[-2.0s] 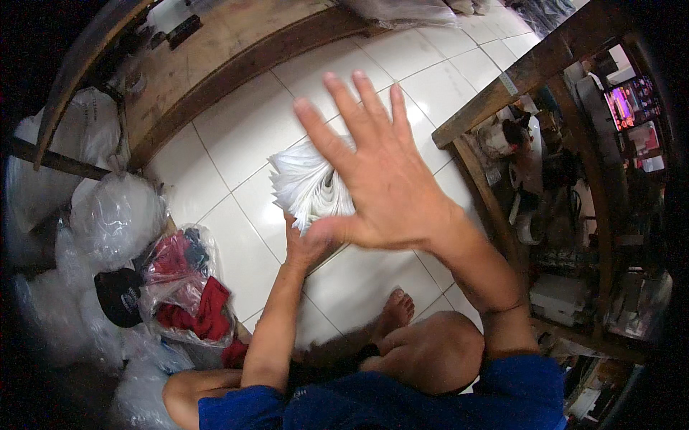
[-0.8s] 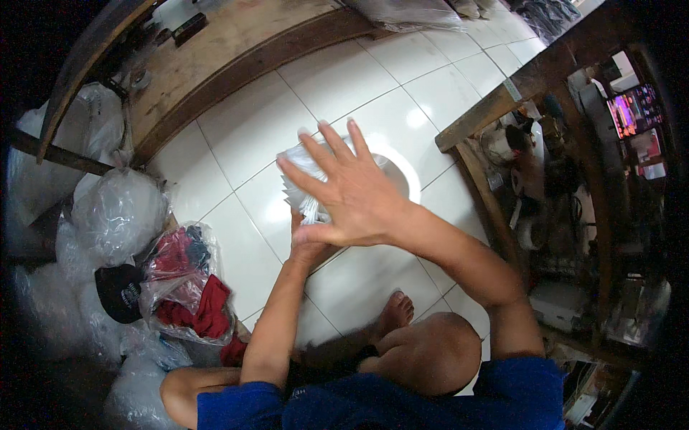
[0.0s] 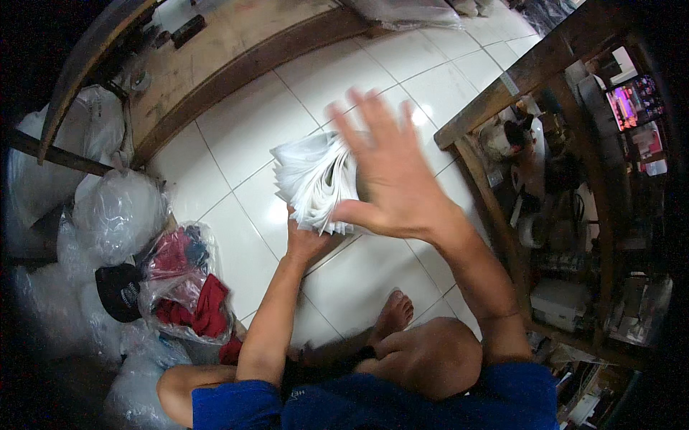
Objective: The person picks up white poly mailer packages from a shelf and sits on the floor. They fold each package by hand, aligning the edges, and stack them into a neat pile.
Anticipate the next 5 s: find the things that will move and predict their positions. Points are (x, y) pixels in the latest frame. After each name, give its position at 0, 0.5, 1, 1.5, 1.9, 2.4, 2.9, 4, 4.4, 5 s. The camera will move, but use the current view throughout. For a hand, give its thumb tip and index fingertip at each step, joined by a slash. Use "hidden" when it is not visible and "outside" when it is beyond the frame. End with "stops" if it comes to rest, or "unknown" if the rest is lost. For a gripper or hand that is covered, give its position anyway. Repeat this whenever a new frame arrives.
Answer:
stack of white KLAMBY poly mailers: (328, 185) (356, 191) (343, 217) (340, 223) (350, 229) (356, 233) (356, 231) (344, 225) (342, 225) (349, 226)
left hand: (337, 221)/(332, 201) (343, 230)/(335, 211) (287, 227)/(288, 220) (314, 241)/(275, 220) (309, 240)/(275, 221) (301, 240)/(268, 223) (301, 240)/(265, 224) (291, 212)/(296, 199) (296, 204)/(291, 186) (307, 204)/(260, 184)
right hand: (342, 222)/(360, 113) (351, 239)/(363, 218) (401, 216)/(397, 208) (350, 244)/(349, 229) (385, 237)/(386, 229) (421, 221)/(433, 212) (418, 216)/(417, 216) (411, 236)/(417, 226) (415, 236)/(419, 226) (420, 223)/(417, 226)

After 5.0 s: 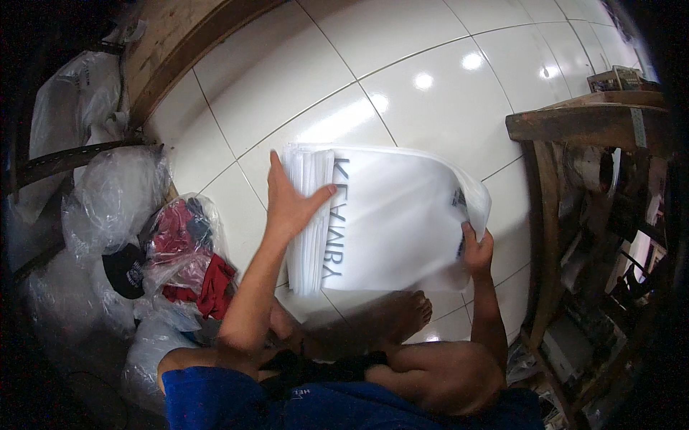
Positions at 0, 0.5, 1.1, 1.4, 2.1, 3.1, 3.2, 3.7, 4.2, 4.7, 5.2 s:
left hand: (332, 188)/(272, 152) (325, 201)/(273, 165) (328, 222)/(279, 185) (315, 218)/(270, 188) (317, 218)/(284, 192) (300, 220)/(273, 198) stops
right hand: (467, 223)/(462, 222) (467, 217)/(465, 208) (464, 213)/(460, 206) (465, 213)/(459, 204) (462, 207)/(458, 198) (465, 218)/(479, 203) (466, 217)/(481, 203) (468, 216)/(489, 204) stops

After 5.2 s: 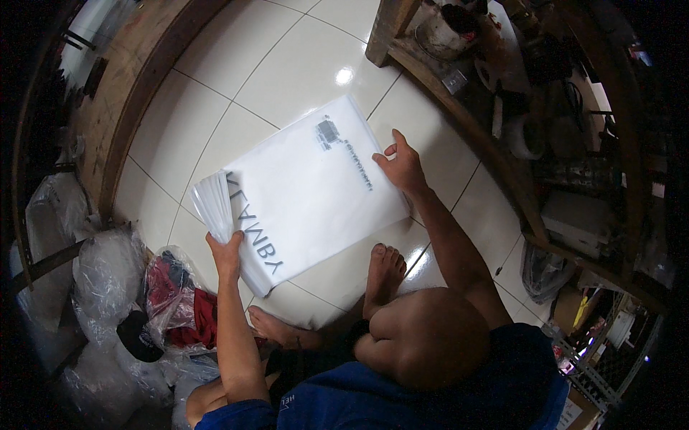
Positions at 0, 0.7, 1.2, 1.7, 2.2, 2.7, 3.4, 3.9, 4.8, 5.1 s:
stack of white KLAMBY poly mailers: (305, 195) (304, 194) (303, 194) (303, 194) (303, 194) (302, 194) (302, 195) (301, 196) (294, 200) (291, 202)
right hand: (376, 158)/(396, 132) (374, 158)/(395, 132) (374, 159)/(395, 131) (375, 158)/(395, 131) (374, 159)/(395, 132) (374, 158)/(394, 131) (372, 159)/(391, 133) (369, 162)/(374, 150) (274, 221)/(274, 206) (237, 228)/(241, 218)

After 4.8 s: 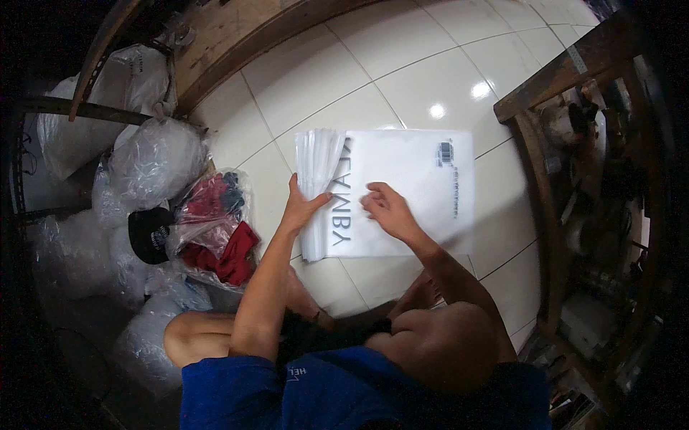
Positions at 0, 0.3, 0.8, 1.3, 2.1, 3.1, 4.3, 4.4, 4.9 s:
right hand: (366, 200)/(369, 188) (326, 189)/(331, 183) (327, 191)/(328, 188) (330, 193)/(330, 189) (337, 191)/(338, 188) (342, 191)/(346, 185) (331, 190)/(338, 184) stops

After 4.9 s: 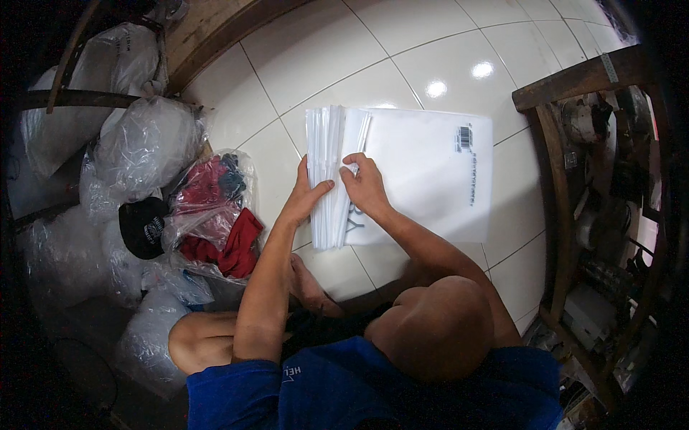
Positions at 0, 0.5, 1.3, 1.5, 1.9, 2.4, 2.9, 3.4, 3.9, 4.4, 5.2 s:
stack of white KLAMBY poly mailers: (401, 177) (400, 177) (401, 177) (400, 177) (402, 177) (402, 177) (403, 177) (403, 177) (403, 177) (351, 179) (402, 190)
left hand: (332, 184)/(310, 155) (331, 184)/(309, 155) (334, 185)/(312, 154) (333, 186)/(312, 155) (338, 187)/(313, 153) (329, 182)/(307, 157) (342, 186)/(315, 151) (330, 185)/(307, 156) (344, 187)/(314, 152) (335, 178)/(296, 157) (391, 173)/(388, 150)
right hand: (343, 172)/(349, 162) (336, 176)/(349, 161) (342, 177)/(352, 158) (349, 175)/(357, 149) (346, 173)/(348, 158) (351, 174)/(359, 146) (341, 173)/(355, 158) (355, 172)/(363, 151) (347, 172)/(360, 157) (380, 179)/(408, 150) (424, 178)/(432, 138)

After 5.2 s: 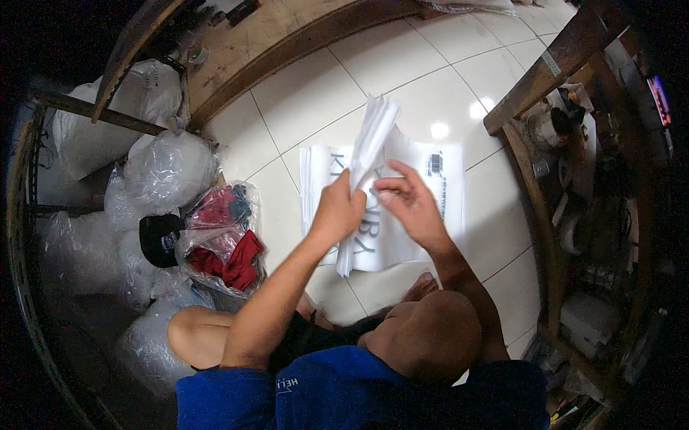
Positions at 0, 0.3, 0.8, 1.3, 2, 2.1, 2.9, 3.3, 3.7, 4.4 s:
stack of white KLAMBY poly mailers: (321, 183) (321, 183) (321, 183) (321, 183) (321, 183) (321, 183) (362, 181) (387, 200) (387, 203) (373, 200)
thin batch of white KLAMBY poly mailers: (385, 188) (378, 165) (284, 132) (250, 93) (263, 95) (261, 92) (275, 99) stops
left hand: (358, 192)/(359, 176) (361, 118)/(368, 95) (204, 120)/(214, 102) (204, 121)/(204, 117) (222, 128)/(219, 126) (218, 126)/(215, 125) (328, 205)/(303, 188) (336, 200)/(297, 184) (330, 205)/(304, 196) (326, 210)/(307, 196)
right hand: (386, 196)/(394, 163) (466, 177)/(459, 167) (401, 135)/(398, 130) (319, 52)/(330, 48) (329, 68)/(332, 64) (324, 64)/(330, 59) (483, 198)/(497, 194) (451, 200)/(463, 195) (447, 202)/(459, 193) (405, 215)/(419, 200)

